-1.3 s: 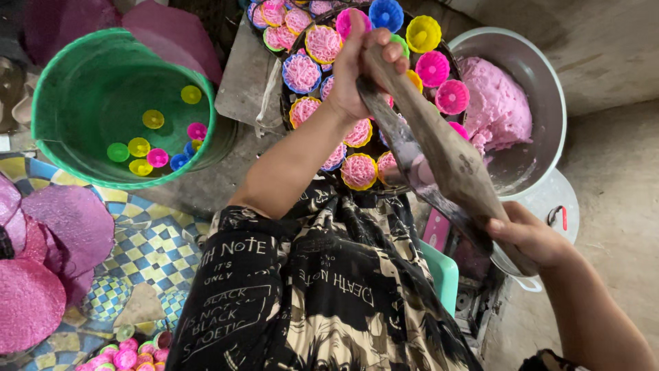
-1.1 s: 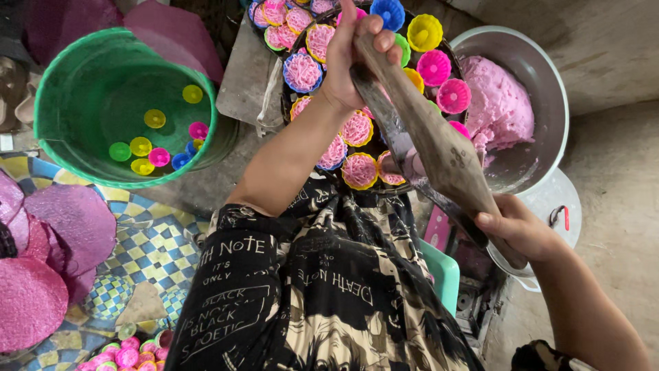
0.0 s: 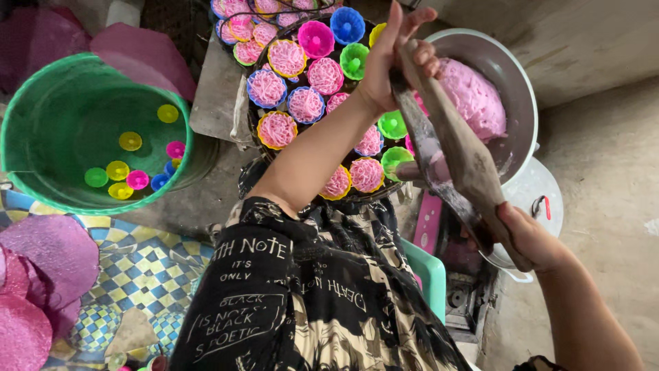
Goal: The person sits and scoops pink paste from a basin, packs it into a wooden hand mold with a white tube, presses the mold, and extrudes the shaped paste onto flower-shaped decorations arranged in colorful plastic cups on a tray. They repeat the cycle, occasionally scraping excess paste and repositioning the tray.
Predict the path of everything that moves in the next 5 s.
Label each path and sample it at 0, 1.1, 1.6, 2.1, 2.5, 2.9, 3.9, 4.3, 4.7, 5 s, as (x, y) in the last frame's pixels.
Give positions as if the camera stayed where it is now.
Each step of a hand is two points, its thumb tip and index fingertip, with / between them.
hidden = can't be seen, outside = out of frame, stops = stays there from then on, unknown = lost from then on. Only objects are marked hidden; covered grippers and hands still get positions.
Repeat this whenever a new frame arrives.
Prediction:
wooden mold half with metal cylinder: (430, 167) (417, 161) (462, 144) (496, 170) (457, 194) (351, 132) (294, 93) (308, 91) (305, 103) (303, 120)
wooden plunger with white tube: (468, 160) (439, 150) (490, 136) (539, 190) (516, 226) (588, 184) (401, 125) (407, 132) (408, 141) (413, 158)
wooden spatula: hidden hidden hidden hidden hidden (488, 190) (486, 149) (461, 155) (459, 145) (452, 154)
left hand: (389, 8)/(433, 16) (375, 4)/(404, 20) (438, 74)/(470, 61) (467, 170)/(476, 158) (416, 198)/(423, 189) (367, 157)/(366, 145) (322, 111)/(316, 88) (337, 117)/(329, 93) (332, 131)/(327, 104) (338, 143)/(335, 115)
right hand: (503, 204)/(468, 224) (471, 200)/(460, 198) (498, 203)/(465, 202) (535, 158)/(563, 154) (536, 196)/(552, 190) (653, 206)/outside (476, 145)/(472, 142) (451, 150)/(445, 144) (452, 141)/(447, 138) (447, 154)/(435, 146)

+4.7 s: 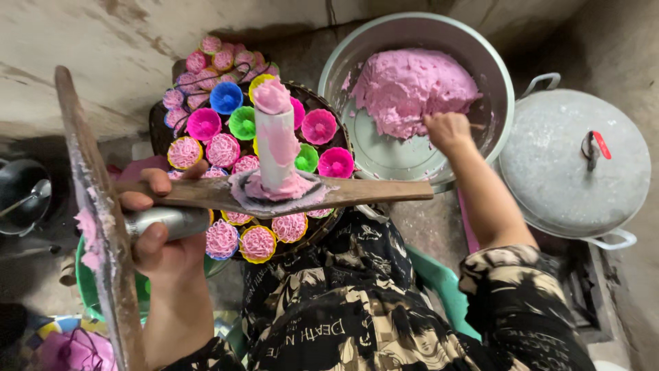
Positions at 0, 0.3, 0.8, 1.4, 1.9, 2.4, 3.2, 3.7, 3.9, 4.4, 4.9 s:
wooden mold half with metal cylinder: (105, 227) (113, 240) (354, 190) (366, 195) (371, 173) (379, 199) (363, 183) (348, 154) (359, 148) (373, 98) (350, 83)
wooden plunger with white tube: (278, 190) (286, 205) (385, 223) (353, 252) (366, 231) (370, 255) (390, 215) (386, 200) (393, 196) (400, 155) (381, 154)
wooden spatula: (445, 125) (441, 137) (518, 155) (448, 278) (508, 236) (479, 233) (474, 237) (477, 204) (461, 190) (480, 120) (478, 126)
left hand: (162, 230)/(146, 210) (175, 237)/(163, 213) (359, 203)/(357, 182) (361, 200)/(357, 181) (358, 181)/(353, 166) (375, 210)/(366, 184) (354, 187)/(351, 175) (355, 164)/(346, 135) (362, 160)/(352, 125) (367, 102)/(365, 83) (359, 92)/(362, 79)
right hand: (434, 123)/(431, 122) (435, 140)/(421, 137) (535, 161)/(533, 178) (419, 248)/(385, 229) (526, 235)/(525, 200) (424, 235)/(430, 211) (435, 219)/(437, 216) (484, 195)/(489, 171) (447, 183)/(459, 170) (461, 128)/(472, 109) (479, 135)/(484, 120)

